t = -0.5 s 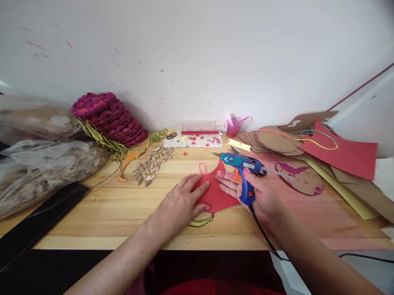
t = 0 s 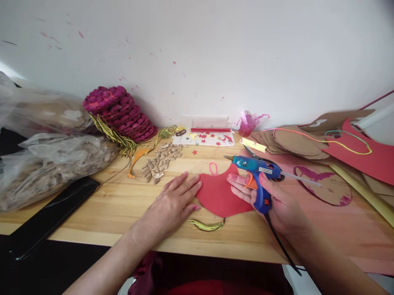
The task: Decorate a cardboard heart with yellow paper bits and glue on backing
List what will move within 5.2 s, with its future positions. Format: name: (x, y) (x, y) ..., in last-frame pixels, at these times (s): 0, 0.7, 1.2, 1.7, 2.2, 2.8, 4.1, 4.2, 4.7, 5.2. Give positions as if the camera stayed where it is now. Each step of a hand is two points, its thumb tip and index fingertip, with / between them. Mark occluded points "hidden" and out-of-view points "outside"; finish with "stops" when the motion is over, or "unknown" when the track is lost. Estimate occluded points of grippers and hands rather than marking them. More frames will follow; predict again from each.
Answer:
blue hot glue gun: (259, 171) (258, 171) (255, 172) (254, 173) (258, 166) (257, 172) (237, 176) (236, 176) (241, 178) (242, 178)
red paper and cardboard ornament with tassel: (223, 194) (223, 195) (221, 195) (222, 195) (224, 195) (222, 196) (215, 197) (215, 196) (216, 198) (215, 195)
left hand: (195, 204)/(203, 184) (201, 210)/(210, 193) (203, 201)/(210, 191) (210, 201)/(213, 186) (212, 204)/(213, 186) (208, 211)/(215, 193) (208, 217)/(220, 202) (204, 215)/(216, 201) (199, 210)/(207, 202) (249, 230)/(241, 193)
right hand: (258, 173)/(248, 165) (257, 174)/(246, 167) (254, 173)/(242, 167) (251, 173)/(243, 170) (253, 170)/(251, 162) (251, 171)/(252, 168) (232, 178)/(227, 172) (232, 177)/(226, 172) (237, 180)/(231, 175) (239, 178)/(228, 176)

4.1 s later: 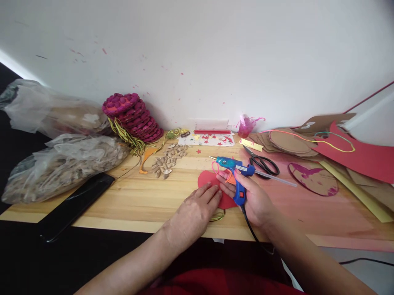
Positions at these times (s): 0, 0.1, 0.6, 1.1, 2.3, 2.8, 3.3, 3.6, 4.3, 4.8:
blue hot glue gun: (238, 170) (237, 169) (241, 171) (242, 171) (269, 169) (269, 165) (263, 167) (263, 176) (247, 176) (244, 176)
left hand: (213, 206)/(223, 193) (209, 204)/(220, 192) (205, 199)/(211, 193) (248, 214)/(241, 184) (222, 197)/(224, 184) (219, 195)/(229, 175) (214, 190)/(227, 182) (209, 189)/(214, 190) (205, 193)/(211, 191) (204, 193)/(211, 190)
right hand: (233, 171)/(228, 167) (233, 171)/(228, 166) (237, 172)/(232, 169) (239, 171)/(229, 169) (264, 171)/(256, 167) (264, 165)/(253, 161) (260, 169)/(242, 166) (254, 180)/(251, 184) (245, 183)/(250, 193) (242, 183)/(248, 193)

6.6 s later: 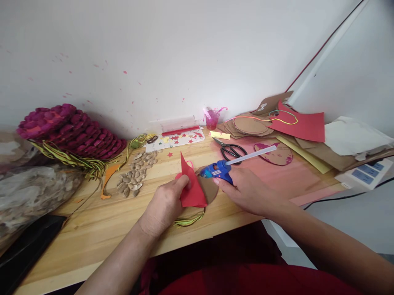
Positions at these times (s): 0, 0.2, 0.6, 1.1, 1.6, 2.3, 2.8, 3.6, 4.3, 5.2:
blue hot glue gun: (219, 170) (221, 171) (223, 175) (227, 184) (232, 194) (255, 181) (254, 164) (220, 159) stops
red paper and cardboard ornament with tassel: (193, 188) (193, 187) (193, 186) (192, 186) (192, 186) (197, 186) (202, 184) (197, 185) stops
left hand: (182, 195)/(187, 193) (183, 195)/(187, 193) (187, 196)/(187, 193) (188, 198)/(188, 191) (191, 198)/(188, 192) (193, 193)/(187, 163) (192, 193)/(202, 177) (203, 207)/(207, 188) (201, 214)/(216, 195) (200, 205)/(209, 184)
right hand: (219, 179)/(228, 188) (220, 180)/(230, 189) (222, 185)/(232, 194) (226, 194)/(235, 200) (232, 206)/(241, 210) (251, 187)/(252, 201) (259, 164)/(249, 175) (218, 158)/(212, 156) (220, 159)/(212, 161) (223, 159)/(214, 159)

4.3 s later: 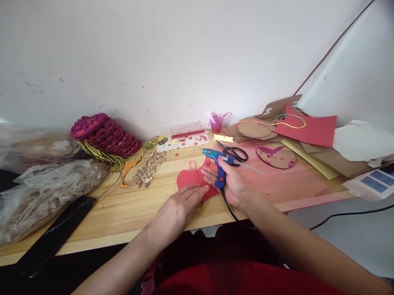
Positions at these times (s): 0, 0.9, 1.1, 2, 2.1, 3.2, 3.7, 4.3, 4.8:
left hand: (198, 206)/(211, 191) (199, 199)/(208, 181) (194, 212)/(210, 192) (203, 199)/(207, 181) (205, 202)/(208, 183) (204, 195)/(205, 170) (203, 199)/(206, 181) (205, 203)/(211, 190) (213, 237)/(222, 227)

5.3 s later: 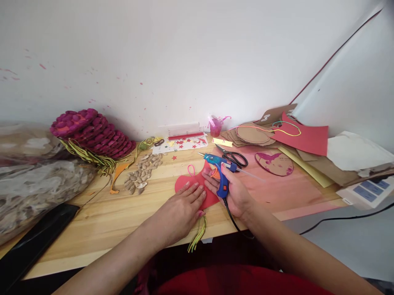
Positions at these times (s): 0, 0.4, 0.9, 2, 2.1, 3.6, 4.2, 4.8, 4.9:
blue hot glue gun: (222, 167) (237, 163) (237, 164) (222, 171) (222, 171) (226, 178) (231, 191) (235, 200) (236, 200)
left hand: (203, 215)/(210, 197) (202, 194)/(210, 188) (195, 186)/(210, 170) (194, 186)/(202, 186) (195, 187)/(202, 186) (194, 187)/(201, 185) (192, 186)/(200, 184) (194, 190)/(203, 182) (194, 190)/(203, 181)
right hand: (220, 167)/(212, 166) (234, 166)/(230, 162) (238, 167)/(226, 164) (219, 178)/(225, 189) (219, 178)/(224, 188) (223, 184)/(232, 195) (229, 197)/(241, 211) (234, 208)/(249, 223) (235, 208)/(250, 225)

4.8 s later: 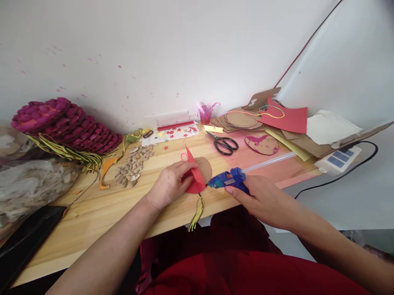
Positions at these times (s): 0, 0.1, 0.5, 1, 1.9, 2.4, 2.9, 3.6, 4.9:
blue hot glue gun: (230, 179) (230, 179) (252, 159) (230, 150) (228, 150) (214, 146) (210, 146) stops
left hand: (189, 175)/(198, 167) (189, 175)/(198, 166) (194, 178)/(194, 152) (199, 182)/(201, 165) (199, 181)/(199, 165) (200, 181)/(202, 166) (196, 189)/(206, 174) (197, 208)/(211, 187) (194, 201)/(209, 184)
right hand: (229, 185)/(244, 197) (230, 186)/(245, 198) (250, 160)/(245, 175) (232, 149)/(225, 160) (227, 151)/(220, 157) (212, 143)/(206, 145) (206, 145)/(204, 145) (207, 145)/(203, 147) (207, 145)/(203, 148)

